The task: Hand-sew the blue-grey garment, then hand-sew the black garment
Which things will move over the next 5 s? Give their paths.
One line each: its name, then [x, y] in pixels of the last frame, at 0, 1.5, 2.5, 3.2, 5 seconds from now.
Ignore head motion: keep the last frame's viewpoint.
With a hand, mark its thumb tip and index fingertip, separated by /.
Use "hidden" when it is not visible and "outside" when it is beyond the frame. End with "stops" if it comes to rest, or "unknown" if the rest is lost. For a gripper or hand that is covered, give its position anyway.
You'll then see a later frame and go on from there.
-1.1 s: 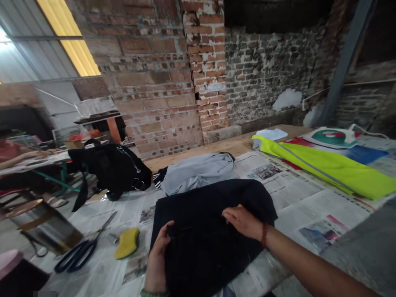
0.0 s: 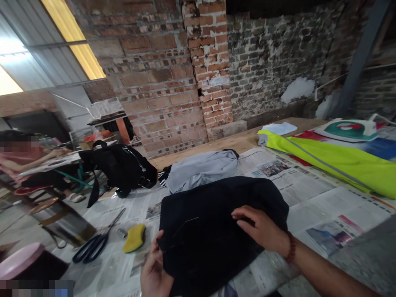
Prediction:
left hand: [165, 250]/[161, 233] [180, 250]/[180, 233] [165, 250]/[163, 236] [164, 250]/[161, 234] [165, 252]/[162, 237]
right hand: [239, 222]/[233, 218] [260, 196]/[256, 208] [245, 194]/[247, 202] [263, 232]/[263, 230] [338, 190]/[336, 183]

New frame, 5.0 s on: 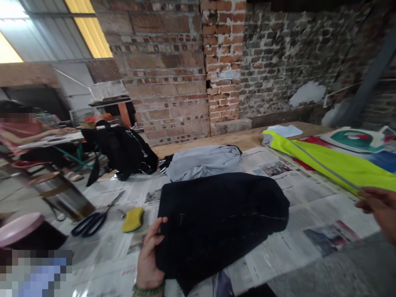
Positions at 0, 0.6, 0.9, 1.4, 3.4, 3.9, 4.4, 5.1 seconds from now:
black garment: [218, 221] [220, 222] [221, 214] [226, 209] [222, 225] [220, 228] [221, 220] [215, 218]
sewing needle with thread: hidden [186, 216] [192, 207] [200, 192] hidden hidden hidden hidden
left hand: [162, 235]/[160, 221] [165, 246]/[163, 243] [171, 248]/[171, 247] [171, 229]/[170, 213] [250, 273]/[255, 296] [241, 278]/[244, 286] [186, 214]/[191, 215] [167, 245]/[173, 231]
right hand: [340, 193]/[338, 186] [187, 216]/[193, 228] [172, 229]/[176, 236] [192, 195]/[190, 199] unknown

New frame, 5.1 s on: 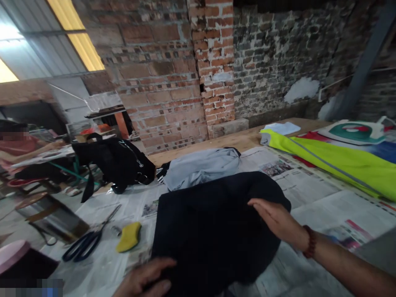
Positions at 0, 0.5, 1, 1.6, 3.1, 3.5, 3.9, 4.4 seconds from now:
black garment: [217, 231] [219, 229] [216, 227] [224, 229] [224, 235] [223, 234] [225, 234] [221, 226]
sewing needle with thread: hidden [249, 202] hidden hidden [259, 214] [246, 209] [258, 210] [260, 212]
left hand: [164, 268]/[171, 251] [217, 291]/[230, 268] [234, 232]/[242, 227] [214, 238]/[221, 237] [159, 264]/[151, 276] [154, 269]/[148, 281] [209, 233]/[217, 229] [233, 263]/[226, 278]
right hand: [256, 205]/[246, 202] [253, 208]/[248, 214] unknown

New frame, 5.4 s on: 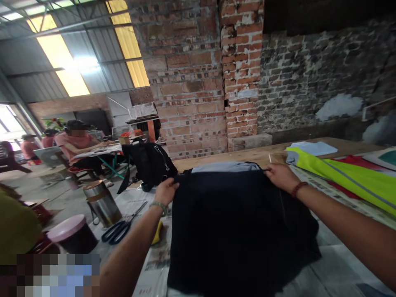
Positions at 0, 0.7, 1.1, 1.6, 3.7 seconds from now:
black garment: [238, 229] [250, 240] [259, 247] [258, 267] [306, 258]
sewing needle with thread: [270, 159] hidden hidden [278, 188] hidden

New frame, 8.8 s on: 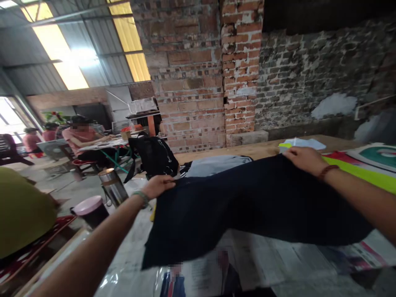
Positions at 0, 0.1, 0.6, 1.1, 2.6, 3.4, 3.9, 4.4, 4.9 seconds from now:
black garment: [254, 202] [257, 206] [269, 210] [269, 210] [270, 202] [269, 210] [262, 213] [261, 209] [264, 213]
sewing needle with thread: hidden hidden hidden hidden [334, 189] [295, 213] [295, 213] [294, 216] [297, 218]
left hand: [161, 180]/[162, 175] [167, 186]/[166, 180] [178, 247]/[178, 242] [177, 247]/[181, 242] [166, 204]/[165, 202] [184, 227]/[186, 223] unknown
right hand: [283, 152]/[284, 156] [275, 158]/[276, 162] [279, 239]/[274, 230] [279, 247]/[275, 245] [314, 200]/[307, 199] [283, 220]/[280, 220] [284, 220]/[283, 220] [286, 229]/[283, 229] [288, 231]/[284, 231]

